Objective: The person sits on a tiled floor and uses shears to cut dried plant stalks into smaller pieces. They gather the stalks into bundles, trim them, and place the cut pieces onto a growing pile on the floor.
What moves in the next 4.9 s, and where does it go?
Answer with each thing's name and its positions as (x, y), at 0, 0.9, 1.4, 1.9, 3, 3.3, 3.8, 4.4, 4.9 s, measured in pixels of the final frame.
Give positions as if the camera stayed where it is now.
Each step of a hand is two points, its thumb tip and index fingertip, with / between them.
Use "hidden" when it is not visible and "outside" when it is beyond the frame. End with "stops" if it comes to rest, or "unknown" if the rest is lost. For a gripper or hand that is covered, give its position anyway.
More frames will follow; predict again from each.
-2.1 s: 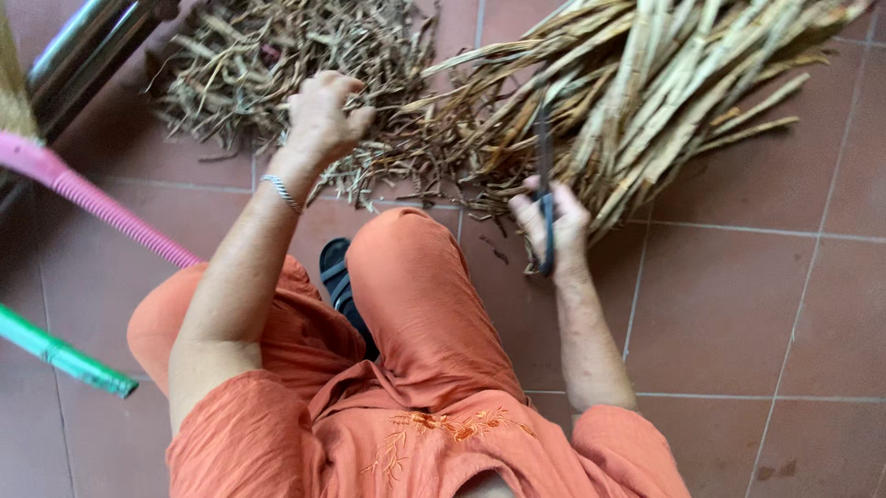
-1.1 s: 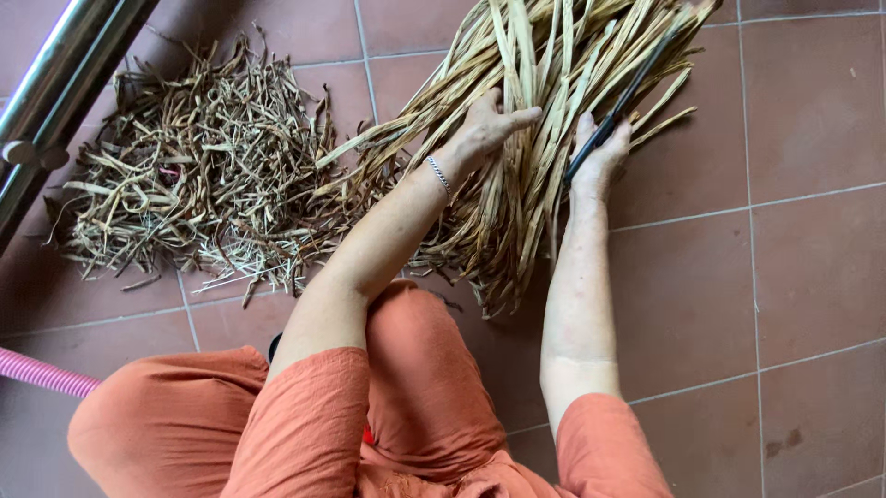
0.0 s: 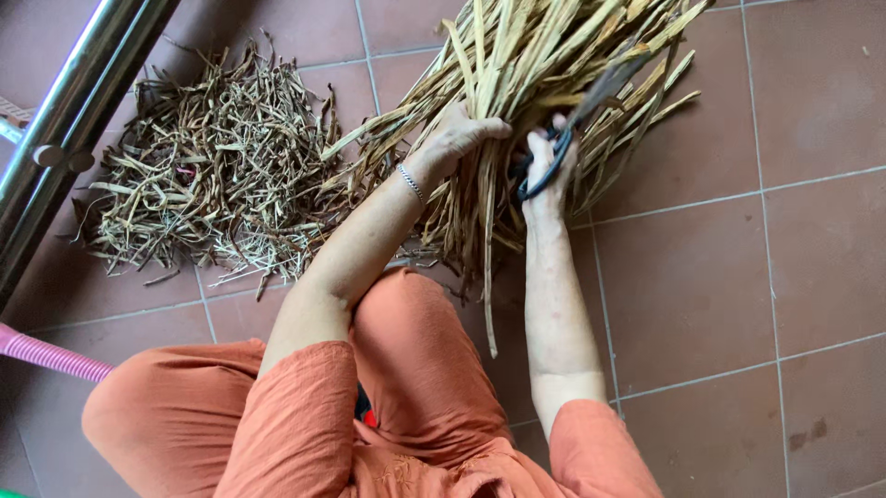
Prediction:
black metal shears: (570, 131) (512, 172) (510, 124) (512, 107) stops
bundle of dried stalks: (496, 122) (443, 115) (234, 111) hidden (244, 246) (242, 262) (200, 261) (234, 200) (181, 196)
straw broom with pink handle: (21, 346) (21, 346) (21, 346) (21, 346) (21, 346) (21, 346) (21, 346) (21, 346) outside
left hand: (507, 129)/(505, 113) (464, 116)/(454, 85) (296, 77)/(295, 16) unknown
right hand: (534, 137)/(557, 118) (503, 194)/(526, 155) (512, 154)/(502, 117) (296, 169)/(195, 181) (234, 184)/(121, 142) (256, 197)/(116, 179) (293, 186)/(134, 137) (168, 208)/(159, 136) (146, 216)/(118, 150)

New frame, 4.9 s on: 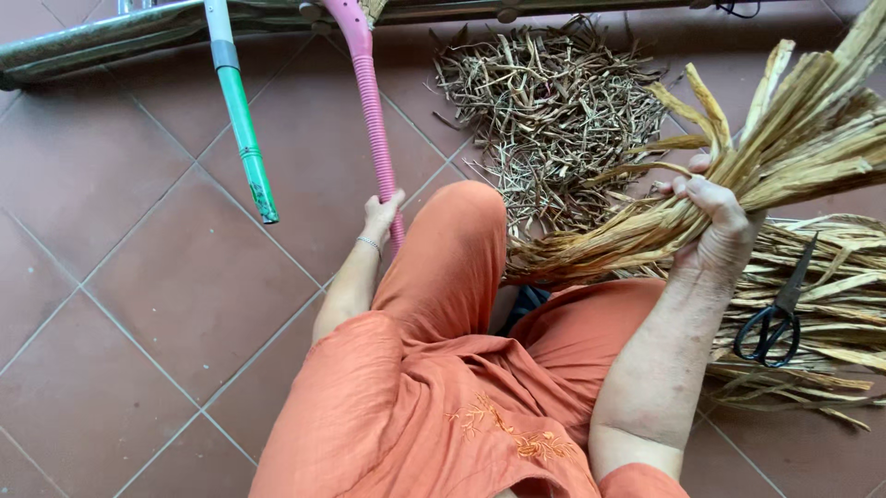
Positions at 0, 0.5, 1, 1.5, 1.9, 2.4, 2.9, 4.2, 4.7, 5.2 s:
bundle of dried stalks: (713, 194) (687, 197) (650, 213) (641, 236) (650, 179) (592, 158) (587, 152) (583, 173) (566, 176) (578, 164)
bundle of longer dried stalks: hidden hidden hidden hidden hidden (683, 221) (681, 238) (699, 231) (733, 243) (753, 243)
straw broom with pink handle: (364, 69) (247, 87) (195, 73) stops
left hand: (406, 187)/(388, 191) (276, 106)/(263, 114) (423, 130)/(425, 114) (579, 131)/(581, 82) (570, 79)/(591, 80) (615, 111)/(621, 84) (609, 139)/(614, 105) (625, 183)/(627, 151) (614, 186)/(603, 173) (604, 177)/(605, 162)
right hand: (699, 187)/(732, 147) (667, 187)/(684, 145) (613, 223)/(620, 173) (605, 294)/(609, 224) (613, 244)/(618, 180) (614, 235)/(616, 185) (590, 233)/(604, 183) (609, 209)/(627, 176) (661, 190)/(687, 165) (673, 185)/(684, 168)

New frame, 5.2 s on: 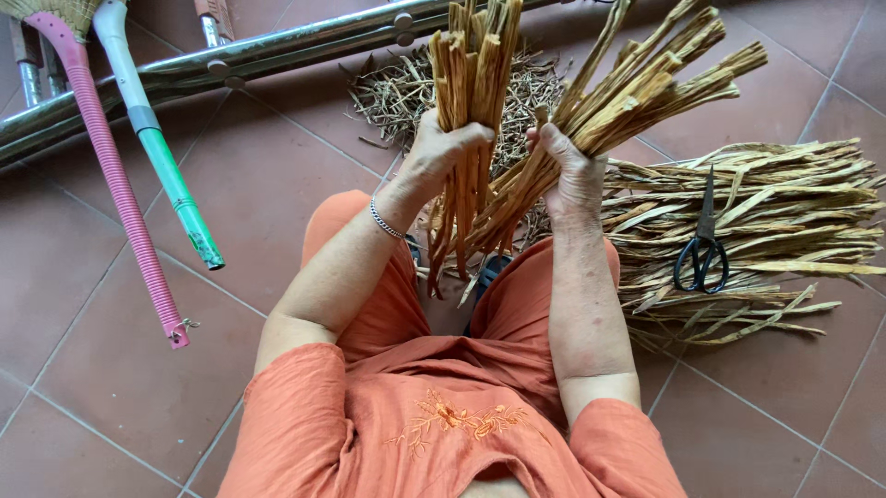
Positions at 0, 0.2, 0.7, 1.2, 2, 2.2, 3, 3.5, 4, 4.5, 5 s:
black metal shears: (703, 238) (703, 238) (703, 238) (703, 238) (703, 238) (703, 238) (719, 237) (684, 155) (393, 82) (444, 51) (420, 102)
bundle of dried stalks: (467, 131) (480, 148) (493, 155) (466, 124) (359, 109) (368, 105) (335, 104) (312, 90) (346, 98) (338, 94) (343, 102)
bundle of longer dried stalks: (581, 136) (582, 136) (579, 141) (570, 151) outside outside (739, 213) stops
left hand: (490, 136)/(491, 125) (510, 155)/(507, 134) (521, 158)/(525, 143) (498, 112)/(494, 99) (381, 68)/(370, 52) (390, 76)/(381, 60) (310, 40)/(295, 29) (347, 78)/(339, 49) (387, 106)/(378, 72) (368, 82)/(370, 66) (375, 90)/(372, 76)
right hand: (548, 128)/(556, 114) (554, 125)/(557, 111) (542, 140)/(551, 118) (518, 162)/(537, 126) unknown

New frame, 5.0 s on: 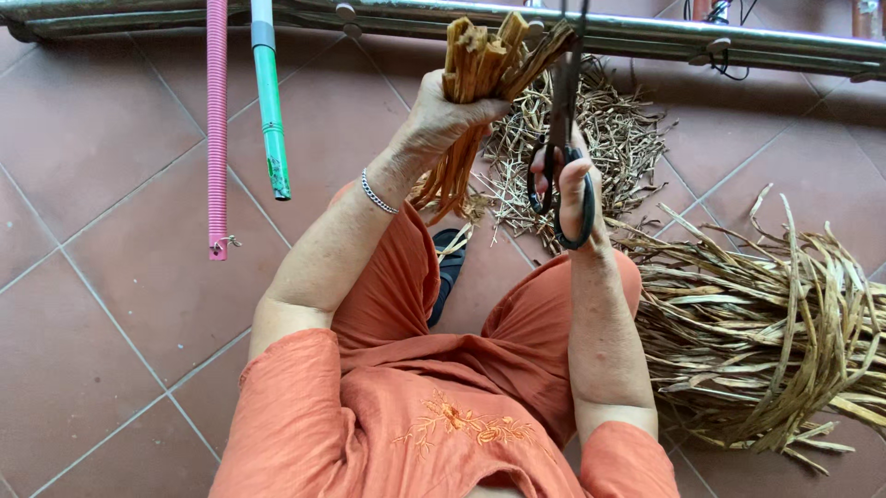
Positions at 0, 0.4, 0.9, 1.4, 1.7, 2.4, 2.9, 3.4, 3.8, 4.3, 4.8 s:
black metal shears: (562, 138) (567, 140) (556, 216) (550, 241) (540, 232) (570, 237) (543, 240) (547, 243) (577, 241) (604, 206) (607, 208)
bundle of dried stalks: (471, 104) (472, 110) (472, 189) (480, 200) (486, 198) (482, 211) (480, 211) (489, 222) (489, 223) (487, 219) (493, 227)
left hand: (506, 104)/(506, 89) (509, 112)/(508, 96) (498, 182)/(498, 173) (502, 190)/(503, 182) (511, 189)/(510, 177) (512, 206)/(512, 197) (508, 198)/(510, 198) (518, 212)/(519, 211) (515, 215)/(518, 212) (512, 213)/(514, 206) (523, 227)/(522, 213)
right hand: (584, 171)/(552, 112) (556, 167)/(564, 107) (548, 253)/(546, 213) (549, 277)/(545, 231) (532, 269)/(539, 228) (557, 266)/(546, 241) (540, 279)/(542, 235) (533, 270)/(545, 236) (560, 261)/(553, 241) (551, 219)/(575, 202) (546, 223)/(579, 196)

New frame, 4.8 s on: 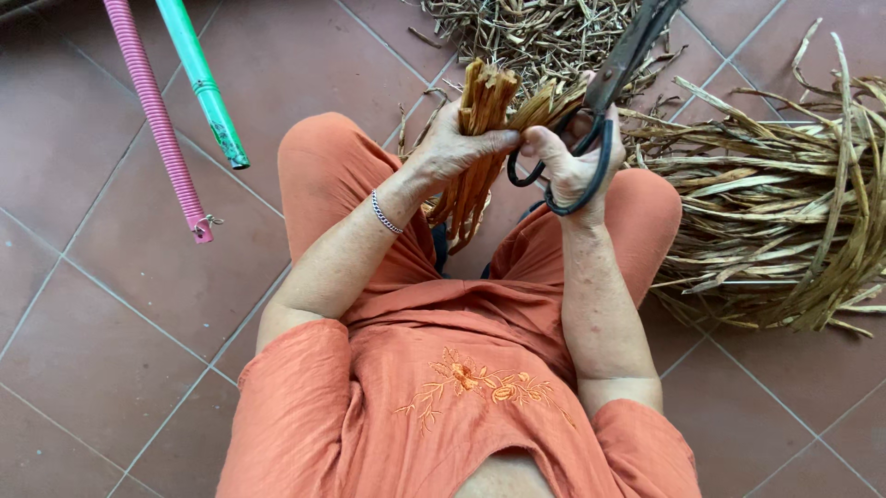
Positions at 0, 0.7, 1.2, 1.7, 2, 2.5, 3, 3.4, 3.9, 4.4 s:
black metal shears: (598, 104) (633, 84) (642, 73) (652, 80) (629, 70) (542, 77) (512, 59) (528, 59) (540, 64) (525, 77)
bundle of dried stalks: (478, 145) (491, 134) (305, 162) (56, 199) (259, 114) (337, 25) (435, 9) (461, 19) (455, 22) (456, 28)
right hand: (537, 128)/(574, 85) (570, 103)/(617, 60) (584, 93)/(630, 51) (595, 95)/(645, 53) (575, 92)/(620, 49) (551, 97)/(532, 52) (531, 79)/(510, 38) (528, 69)/(526, 41) (539, 98)/(537, 46) (523, 101)/(532, 60)

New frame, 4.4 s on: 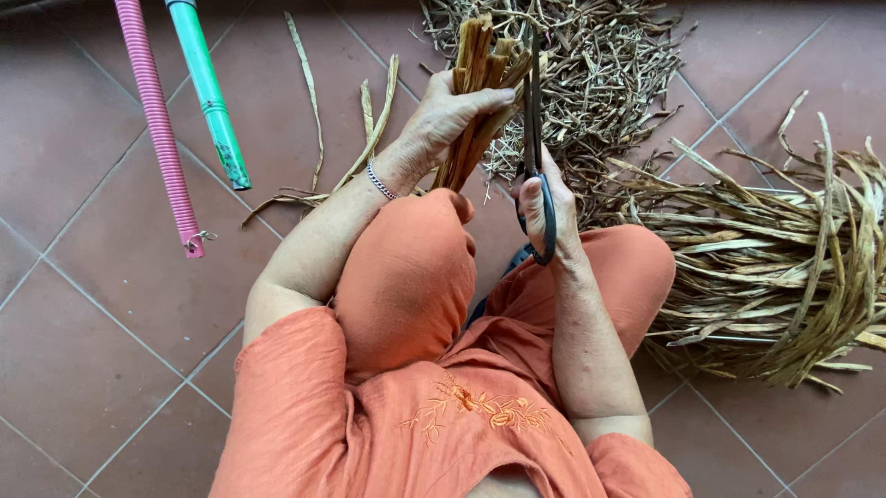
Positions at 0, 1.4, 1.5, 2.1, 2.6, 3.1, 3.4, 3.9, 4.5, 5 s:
black metal shears: (533, 155) (608, 128) (604, 125) (586, 125) (562, 128) (499, 139) (521, 143) (534, 145) (559, 140) (529, 150)
bundle of dried stalks: (473, 104) (163, 154) (224, 140) (278, 99) (283, 86) (369, 81) (435, 81) (471, 93) (477, 99) (475, 100)
left hand: (507, 94)/(503, 89) (161, 85)/(157, 92) (231, 70)/(225, 72) (279, 57)/(269, 51) (284, 38)/(267, 30) (400, 70)/(375, 21) (467, 75)/(468, 50) (506, 86)/(505, 72) (520, 92)/(513, 86) (508, 102)/(496, 54)
right hand: (531, 180)/(541, 136) (575, 134)/(596, 113) (572, 134)/(593, 113) (555, 136)/(576, 111) (531, 147)/(554, 112) (495, 160)/(497, 128) (533, 171)/(511, 122) (543, 173)/(522, 125) (557, 159)/(538, 126) (517, 188)/(542, 121)

